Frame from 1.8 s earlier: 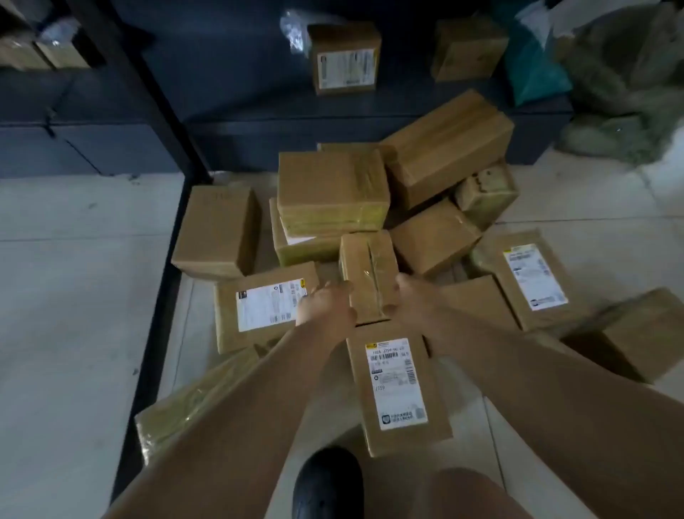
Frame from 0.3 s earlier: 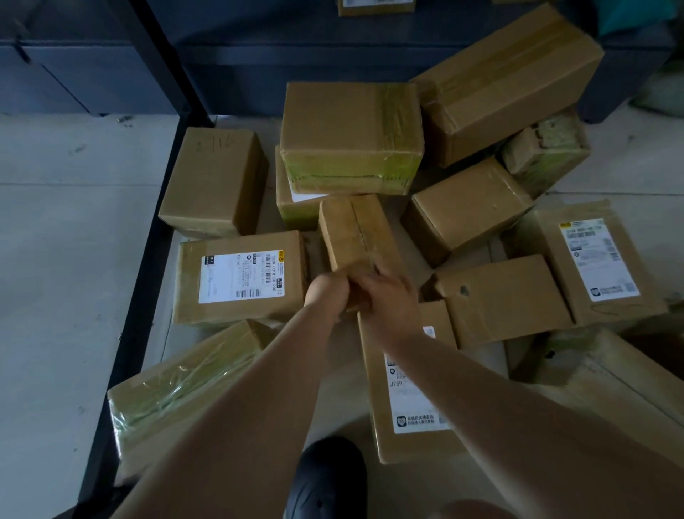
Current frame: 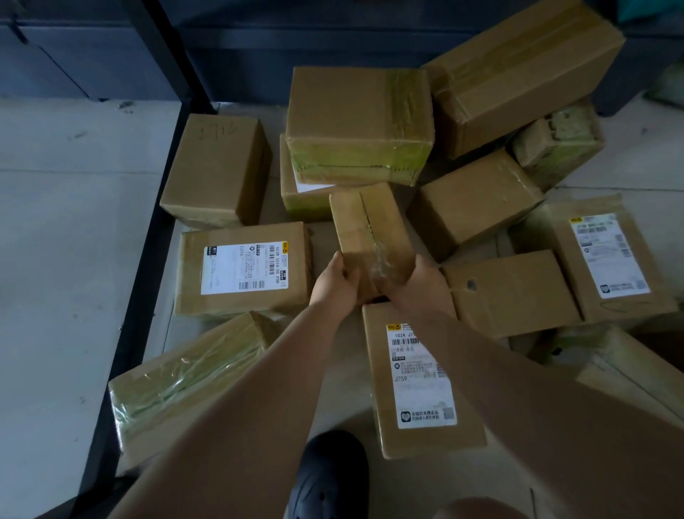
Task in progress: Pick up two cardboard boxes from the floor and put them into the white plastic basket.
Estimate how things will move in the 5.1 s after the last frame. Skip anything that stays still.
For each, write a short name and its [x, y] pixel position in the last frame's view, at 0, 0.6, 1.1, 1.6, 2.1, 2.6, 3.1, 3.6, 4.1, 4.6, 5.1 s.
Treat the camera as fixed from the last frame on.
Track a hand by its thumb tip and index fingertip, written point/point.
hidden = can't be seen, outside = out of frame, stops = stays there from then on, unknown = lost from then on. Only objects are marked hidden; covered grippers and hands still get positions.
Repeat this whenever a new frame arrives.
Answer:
cardboard box with black-marked white label: [244, 269] [244, 269] [244, 269] [220, 278] [225, 273] [284, 278] [283, 255] hidden hidden hidden hidden
left hand: [356, 267]/[354, 259] [338, 279]/[343, 266] [330, 311]/[329, 293] [226, 297]/[192, 282] [248, 285]/[187, 282] [291, 290]/[262, 283] [292, 285]/[257, 262] unknown
right hand: [373, 272]/[401, 264] [356, 311]/[352, 263] [351, 318]/[352, 265] [275, 286]/[283, 239] [261, 309]/[307, 246] [371, 257]/[412, 248] [368, 264]/[404, 254] unknown

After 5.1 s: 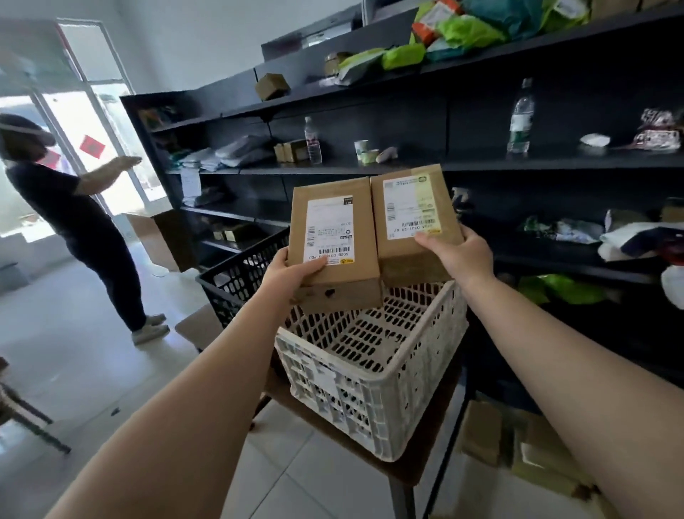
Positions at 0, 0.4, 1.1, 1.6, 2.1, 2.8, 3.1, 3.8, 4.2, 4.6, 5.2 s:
small cardboard box with yellow-taped label: [417, 220] [400, 219] [403, 272] [416, 313] [417, 298] [418, 309] [418, 309] hidden hidden hidden hidden
cardboard box with black-marked white label: [333, 240] [341, 231] [366, 270] [375, 290] [382, 288] [383, 300] [383, 300] hidden hidden hidden hidden
cardboard box with yellow-green taped sides: [553, 447] [553, 447] [553, 447] [553, 447] [553, 447] [553, 447] [553, 447] [553, 447] [553, 447] [562, 445] [548, 478]
left hand: [327, 256]/[304, 247] [332, 240]/[321, 235] [365, 269]/[371, 244] [360, 316]/[386, 308] [375, 316]/[393, 312] [523, 340]/[524, 332] [579, 372]/[581, 364] [627, 347]/[624, 346] [573, 408]/[568, 405] [553, 440]/[540, 431] [521, 439]/[515, 461]
right hand: [416, 230]/[437, 223] [398, 225]/[421, 224] [405, 281]/[429, 269] [403, 337]/[412, 316] [403, 321]/[411, 306] [574, 380]/[591, 363] [657, 450]/[672, 432] outside [593, 415]/[597, 417] [578, 452]/[595, 450] [570, 464]/[591, 485]

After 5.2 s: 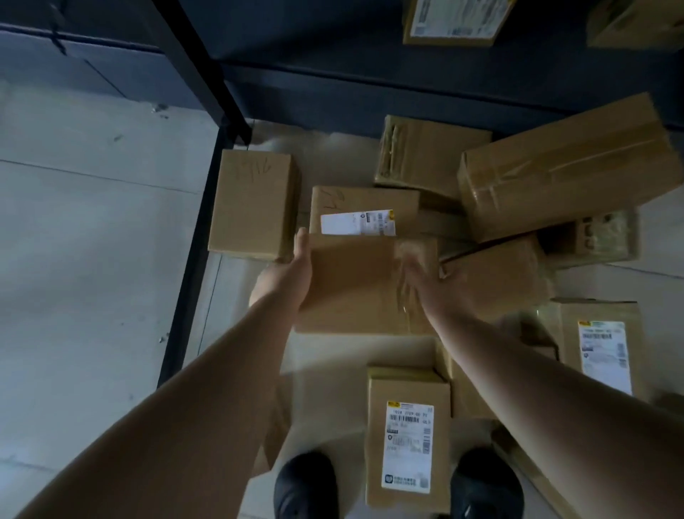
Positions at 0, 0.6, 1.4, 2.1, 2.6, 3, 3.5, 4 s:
cardboard box with yellow-green taped sides: [363, 282] [348, 315] [346, 304] [340, 314] stops
brown cardboard box with white shipping label: [500, 278] [500, 278] [500, 278] [495, 278] [458, 299] [451, 311] [450, 300] [458, 298]
left hand: [301, 228]/[299, 271] [321, 326]/[298, 318] [310, 329]/[276, 296] [394, 309]/[391, 286] [419, 285]/[411, 287] [413, 281]/[404, 283] [426, 289]/[405, 293] [431, 308]/[422, 305]
right hand: [406, 252]/[442, 264] [384, 282]/[409, 282] [381, 320]/[399, 296] [440, 307]/[462, 257] [446, 285]/[462, 258] [482, 268]/[494, 287] [508, 294]/[504, 281] [509, 303]/[511, 293]

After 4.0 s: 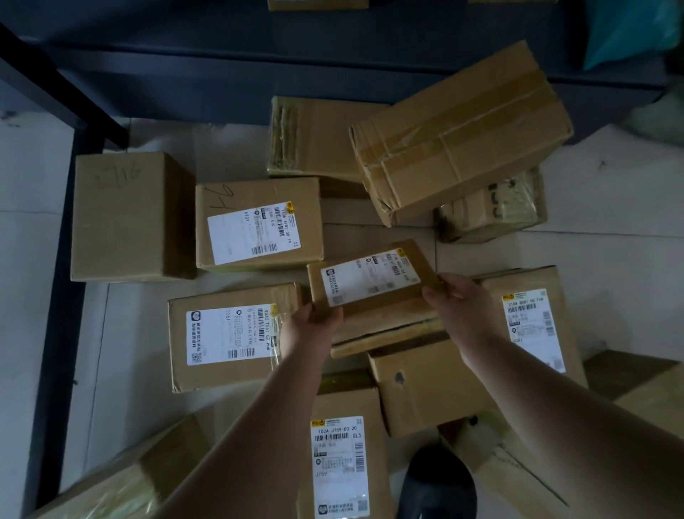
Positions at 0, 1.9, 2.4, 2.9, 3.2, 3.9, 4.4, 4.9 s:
cardboard box with yellow-green taped sides: [233, 336] [201, 384] hidden hidden hidden hidden hidden hidden
brown cardboard box with white shipping label: [374, 291] [202, 251] hidden hidden hidden hidden hidden hidden
left hand: [341, 308]/[334, 305] [10, 331]/[53, 316] unknown
right hand: [424, 288]/[426, 277] [337, 328]/[321, 309] unknown

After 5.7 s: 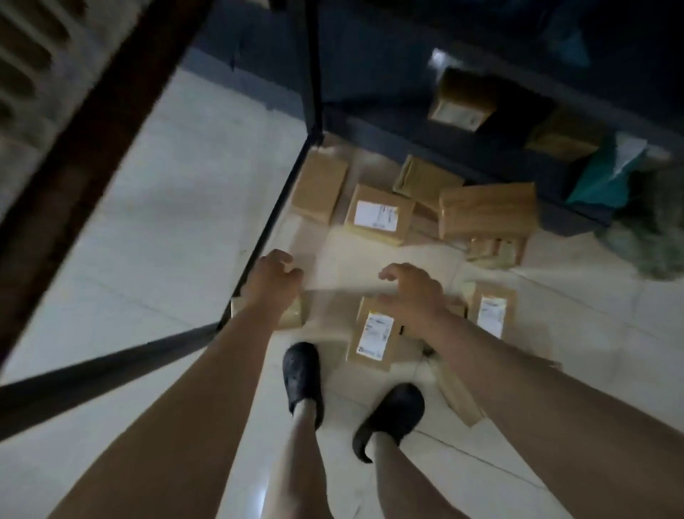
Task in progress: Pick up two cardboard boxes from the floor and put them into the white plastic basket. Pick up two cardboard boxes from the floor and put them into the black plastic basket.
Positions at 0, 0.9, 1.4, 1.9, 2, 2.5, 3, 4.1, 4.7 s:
flat cardboard box with glossy tape: [273, 311] [284, 305] [330, 269] [339, 263] [338, 266] [342, 262] [329, 275] [315, 271] [311, 274]
labelled cardboard box with handwritten 6-1: [378, 215] [378, 215] [378, 215] [378, 215] [378, 215] [378, 215] [378, 215] [374, 242] [373, 258]
left hand: [293, 273]/[292, 259] [266, 304]/[236, 298] [306, 278]/[292, 273] [299, 260]/[310, 270] [307, 258]/[304, 268] [325, 294]/[312, 266] [313, 294]/[303, 272] [331, 287]/[306, 261] [370, 286]/[355, 279]
right hand: [378, 296]/[376, 275] [299, 301]/[312, 296] [345, 277]/[357, 267] [369, 252]/[371, 261] [369, 262]/[371, 258] [370, 262]/[379, 265] [357, 271]/[377, 257] [371, 258]/[400, 226] [377, 280]/[393, 267]

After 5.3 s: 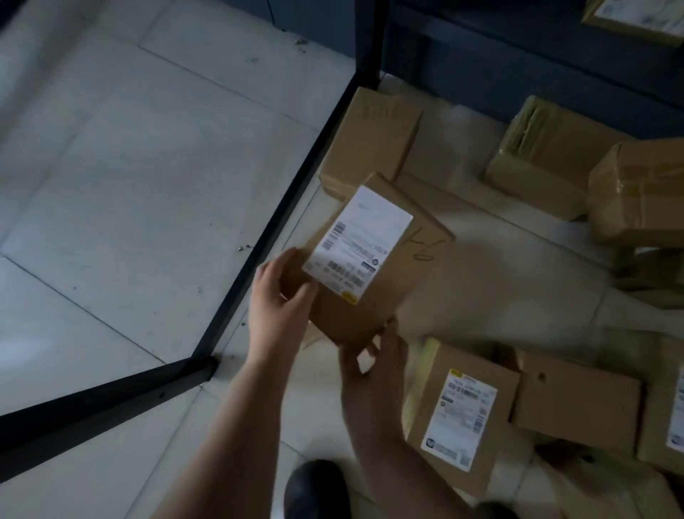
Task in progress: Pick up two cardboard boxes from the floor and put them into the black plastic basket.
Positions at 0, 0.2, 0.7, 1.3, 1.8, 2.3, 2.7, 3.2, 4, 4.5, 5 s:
flat cardboard box with glossy tape: [312, 334] [307, 319] [296, 290] [399, 366] hidden hidden hidden hidden hidden hidden hidden
labelled cardboard box with handwritten 6-1: [367, 259] [336, 294] [363, 295] [407, 268] hidden hidden hidden hidden hidden hidden hidden
left hand: [311, 280]/[300, 244] [260, 286]/[262, 266] [282, 306]/[293, 301] [325, 314]/[348, 302] unknown
right hand: [342, 345]/[382, 307] [312, 354]/[333, 331] [373, 342]/[355, 330] [444, 357]/[435, 340] unknown

